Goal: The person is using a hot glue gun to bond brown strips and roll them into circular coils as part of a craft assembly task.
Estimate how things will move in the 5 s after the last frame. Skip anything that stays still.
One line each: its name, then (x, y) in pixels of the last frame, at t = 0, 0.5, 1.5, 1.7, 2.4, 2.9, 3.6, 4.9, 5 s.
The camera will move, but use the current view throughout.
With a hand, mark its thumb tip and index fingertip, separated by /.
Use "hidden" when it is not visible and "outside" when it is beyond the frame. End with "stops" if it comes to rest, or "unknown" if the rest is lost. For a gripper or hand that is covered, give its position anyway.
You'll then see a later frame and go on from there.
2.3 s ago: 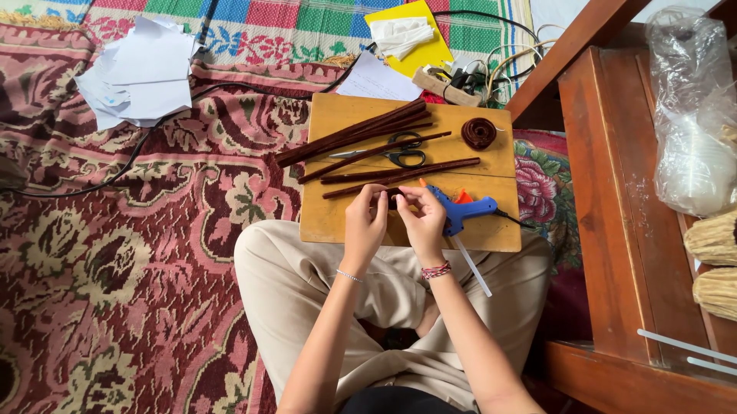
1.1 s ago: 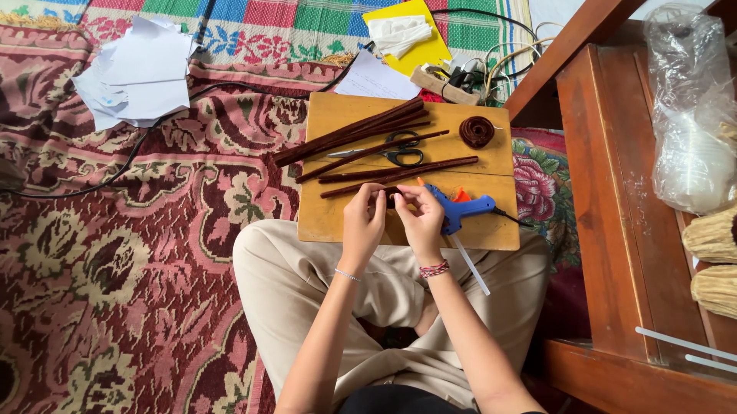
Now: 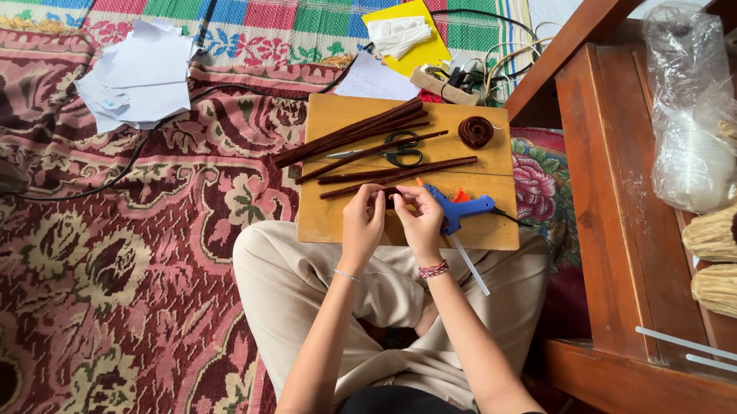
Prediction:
blue hot glue gun: (454, 209) (454, 209) (454, 209) (454, 209) (454, 209) (454, 209) (451, 218) (554, 236) (547, 249)
brown pipe cleaner strip: (371, 152) (371, 152) (371, 152) (371, 152) (371, 152) (371, 152) (373, 150) (406, 161) (409, 176)
brown pipe cleaner strip: (371, 151) (371, 151) (371, 151) (371, 151) (371, 151) (371, 151) (373, 149) (406, 160) (410, 175)
left hand: (379, 194)/(384, 189) (378, 195)/(385, 193) (377, 192)/(384, 195) (376, 192)/(383, 193) (385, 196)/(386, 195) (385, 197)/(385, 190) (374, 182)/(372, 176) (436, 136)/(440, 120) (440, 154)/(443, 143)
right hand: (394, 196)/(397, 189) (395, 198)/(396, 191) (394, 198)/(396, 190) (395, 199)/(401, 182) (400, 199)/(404, 179) (462, 216)/(456, 205) (473, 240)/(466, 204) (523, 246)/(511, 225) (514, 256)/(503, 233)

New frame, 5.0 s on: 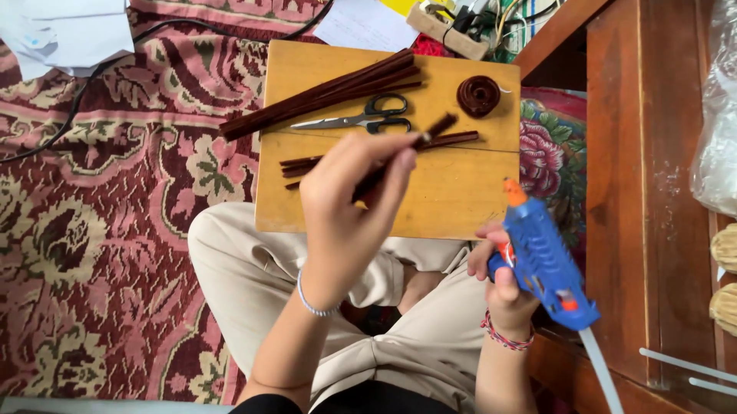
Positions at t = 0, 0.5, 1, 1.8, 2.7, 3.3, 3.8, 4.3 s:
blue hot glue gun: (540, 258) (507, 261) (547, 206) (580, 211) (556, 202) (545, 201) (487, 248) (482, 249)
brown pipe cleaner strip: (368, 184) (373, 230) (389, 255) (408, 249) (423, 241) (391, 263) (377, 257) (378, 252)
brown pipe cleaner strip: (368, 184) (373, 229) (389, 255) (297, 111) (337, 137) stops
left hand: (410, 156)/(413, 142) (412, 195)/(420, 188) (445, 228)/(442, 222) (322, 88)/(324, 78) (454, 221)/(457, 218) (426, 222)/(428, 219) (407, 215)/(405, 211) (405, 217)/(403, 212)
right hand: (500, 267)/(490, 235) (467, 267)/(467, 243) (461, 218)/(492, 206) (495, 214)/(528, 198) (474, 207)/(503, 193) (492, 218)/(497, 202) (437, 275)/(461, 249) (439, 272)/(454, 257)

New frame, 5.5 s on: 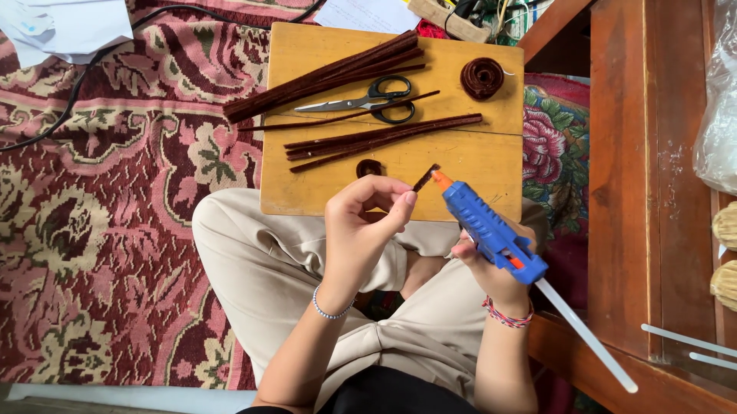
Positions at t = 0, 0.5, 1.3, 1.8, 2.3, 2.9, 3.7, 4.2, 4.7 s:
small brown coil: (370, 169) (370, 169) (370, 169) (370, 169) (370, 172) (424, 228) (426, 236) (421, 227) (417, 234)
blue hot glue gun: (489, 229) (486, 231) (474, 178) (467, 171) stops
brown pipe cleaner strip: (389, 220) (390, 219) (378, 216) (458, 222) (480, 224) (487, 230) (495, 239) stops
left hand: (413, 195)/(409, 192) (412, 195)/(408, 193) (398, 192)/(395, 189) (459, 220)/(455, 215) (377, 182)/(365, 160) (424, 223)/(419, 209) (421, 232)/(420, 215) (417, 219)/(415, 202) (412, 218)/(407, 212)
right hand: (449, 242)/(461, 245) (441, 247)/(463, 244) (466, 198)/(495, 175) (449, 238)/(448, 214) (469, 212)/(465, 194) (486, 219)/(486, 194) (468, 233)/(468, 231) (479, 236)/(481, 230) (473, 226)/(474, 221)

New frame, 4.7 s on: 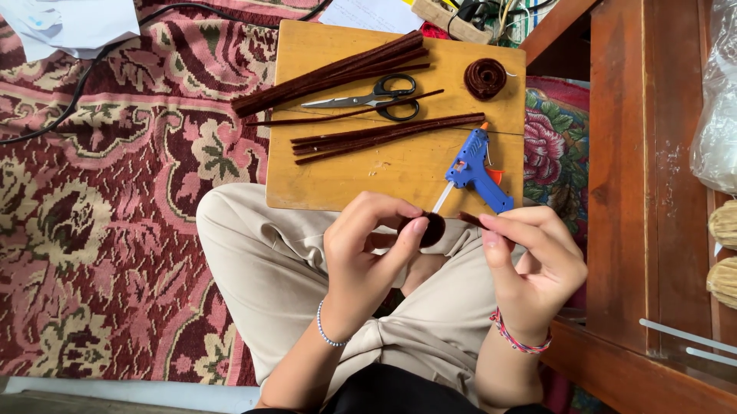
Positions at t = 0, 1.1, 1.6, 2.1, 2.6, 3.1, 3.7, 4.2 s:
small brown coil: (425, 229) (433, 241) (433, 242) (433, 241) (432, 238) (431, 237) (431, 236) (438, 234)
brown pipe cleaner strip: (503, 233) (517, 240) (519, 242) (516, 241) (512, 241) (516, 244) (524, 246) (516, 245)
left hand: (420, 213)/(415, 208) (431, 226)/(425, 221) (432, 227)/(427, 224) (430, 228)/(428, 224) (429, 222)/(425, 218) (428, 221)/(423, 218) (429, 218)/(425, 217) (433, 220)/(432, 218)
right hand: (479, 223)/(480, 218) (471, 230)/(455, 226) (471, 231)/(453, 227) (471, 230)/(454, 229) (473, 225)/(448, 227) (468, 227)/(443, 229) (469, 225)/(444, 227) (472, 224)/(450, 222)

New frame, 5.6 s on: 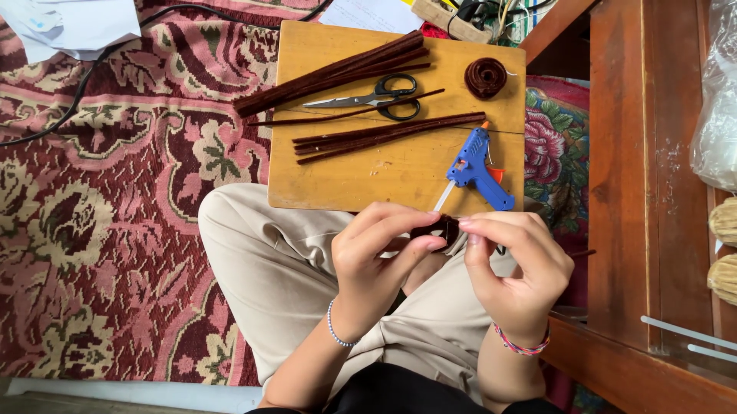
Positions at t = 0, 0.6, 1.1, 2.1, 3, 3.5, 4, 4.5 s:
brown pipe cleaner strip: (518, 244) (518, 244) (518, 244) (516, 244) (518, 244) (547, 249) stops
left hand: (439, 231)/(433, 211) (440, 232)/(435, 214) (441, 232)/(436, 215) (429, 225)/(440, 219) (442, 236)/(446, 223) (441, 231)/(445, 221) stops
right hand: (476, 218)/(461, 226) (474, 219)/(459, 227) (473, 220)/(457, 227) (460, 220)/(465, 223) (459, 222)/(466, 228) (465, 230)/(464, 234) (470, 232)/(466, 238) (475, 227)/(461, 233)

